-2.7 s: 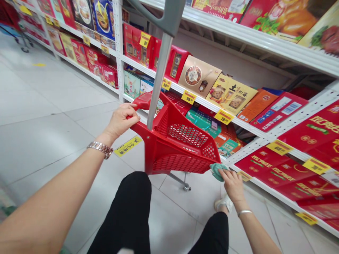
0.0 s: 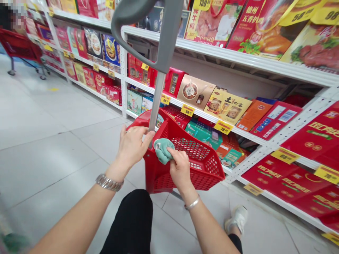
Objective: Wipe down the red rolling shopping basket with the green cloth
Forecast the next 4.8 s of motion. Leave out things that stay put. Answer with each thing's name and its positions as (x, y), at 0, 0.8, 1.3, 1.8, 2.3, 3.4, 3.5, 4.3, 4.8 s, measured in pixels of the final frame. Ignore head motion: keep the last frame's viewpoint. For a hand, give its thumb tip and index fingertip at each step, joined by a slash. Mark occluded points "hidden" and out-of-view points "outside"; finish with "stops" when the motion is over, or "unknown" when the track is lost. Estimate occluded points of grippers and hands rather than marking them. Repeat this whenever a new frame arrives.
red rolling shopping basket: (183, 148) (172, 156) (171, 156) (174, 155) (177, 153) (183, 151) (181, 152) (180, 153) (183, 151)
green cloth: (164, 150) (205, 168) (200, 159) (191, 164) (232, 174) (189, 159) (195, 162) (214, 161) (178, 161)
left hand: (150, 132)/(149, 137) (144, 133)/(139, 137) (141, 132)/(136, 135) (144, 130)/(139, 133) (149, 128)/(142, 132) (156, 130)/(149, 134) (156, 130)/(149, 133) (155, 129)/(148, 131) (154, 129)/(146, 131)
right hand: (174, 158)/(165, 150) (214, 178)/(207, 169) (210, 170)/(202, 160) (196, 170)/(190, 162) (235, 183)/(231, 172) (193, 166)/(188, 159) (200, 169)/(195, 162) (221, 172)/(216, 161) (178, 168)/(175, 166)

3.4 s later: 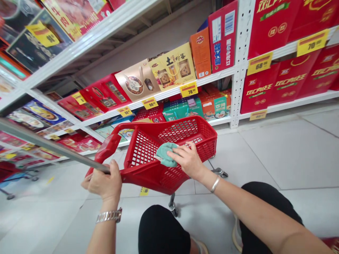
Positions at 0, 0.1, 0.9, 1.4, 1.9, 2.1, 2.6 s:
green cloth: (167, 154) (175, 151) (189, 137) (157, 166) (195, 148) (208, 140) (191, 143)
left hand: (113, 160)/(109, 170) (113, 160)/(108, 169) (112, 159)/(107, 167) (112, 160)/(105, 168) (112, 158)/(105, 166) (112, 158)/(105, 165) (103, 158)/(99, 162)
right hand: (176, 156)/(166, 155) (185, 153)/(175, 151) (201, 140)/(190, 135) (161, 171)/(157, 172) (200, 150)/(194, 150) (218, 139)/(208, 137) (202, 144)/(191, 142)

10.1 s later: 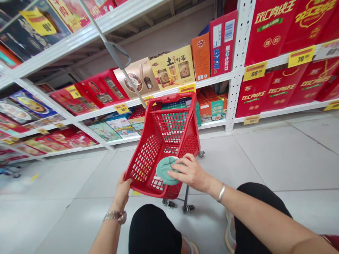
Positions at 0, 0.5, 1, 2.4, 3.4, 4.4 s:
red rolling shopping basket: (165, 147) (171, 148) (174, 147) hidden (164, 151) (163, 155)
green cloth: (168, 170) (196, 131) (167, 186) (171, 180) (181, 160) (200, 135)
left hand: (133, 180)/(132, 171) (137, 175)/(137, 166) (137, 170)/(136, 164) unknown
right hand: (173, 174)/(168, 174) (204, 135)/(195, 132) (174, 192)/(169, 192) (178, 188)/(174, 188) (190, 163)/(183, 162) (209, 139)/(201, 136)

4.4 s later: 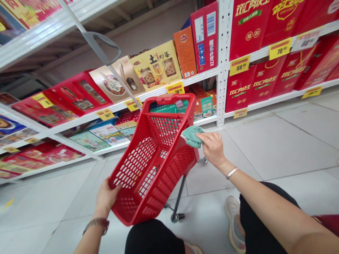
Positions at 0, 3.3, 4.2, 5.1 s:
red rolling shopping basket: (156, 161) (144, 167) (138, 170) (134, 175)
green cloth: (193, 136) (190, 125) (199, 122) (188, 127)
left hand: (119, 182)/(114, 178) (105, 213)/(101, 202) (84, 213)/(71, 212) (158, 158)/(153, 156)
right hand: (202, 140)/(193, 138) (201, 132)/(191, 129) (209, 128)/(199, 122) (198, 132)/(188, 127)

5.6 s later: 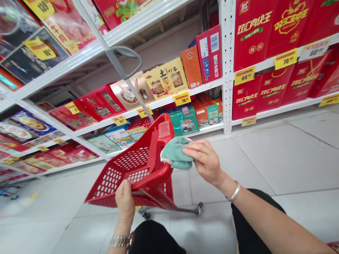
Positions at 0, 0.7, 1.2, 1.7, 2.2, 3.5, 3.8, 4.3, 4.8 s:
red rolling shopping basket: (141, 173) (144, 178) (141, 178) (144, 175) (144, 172) (142, 169) (141, 171) (148, 167) (145, 166)
green cloth: (177, 153) (191, 138) (165, 175) (190, 135) (175, 158) (160, 176) (166, 167) (205, 131) (167, 176)
left hand: (128, 180)/(132, 188) (123, 192)/(121, 204) (124, 187)/(121, 199) (119, 188)/(124, 194) (123, 199)/(135, 203) (103, 189)/(101, 185) (105, 186)/(103, 184) (99, 185)/(101, 182) (94, 201)/(108, 190)
right hand: (193, 154)/(179, 152) (202, 140)/(191, 137) (183, 176)/(169, 178) (201, 139)/(190, 135) (194, 161)/(181, 157) (166, 188)/(160, 187) (178, 176)/(169, 173) (216, 138)/(209, 127) (181, 185)/(171, 184)

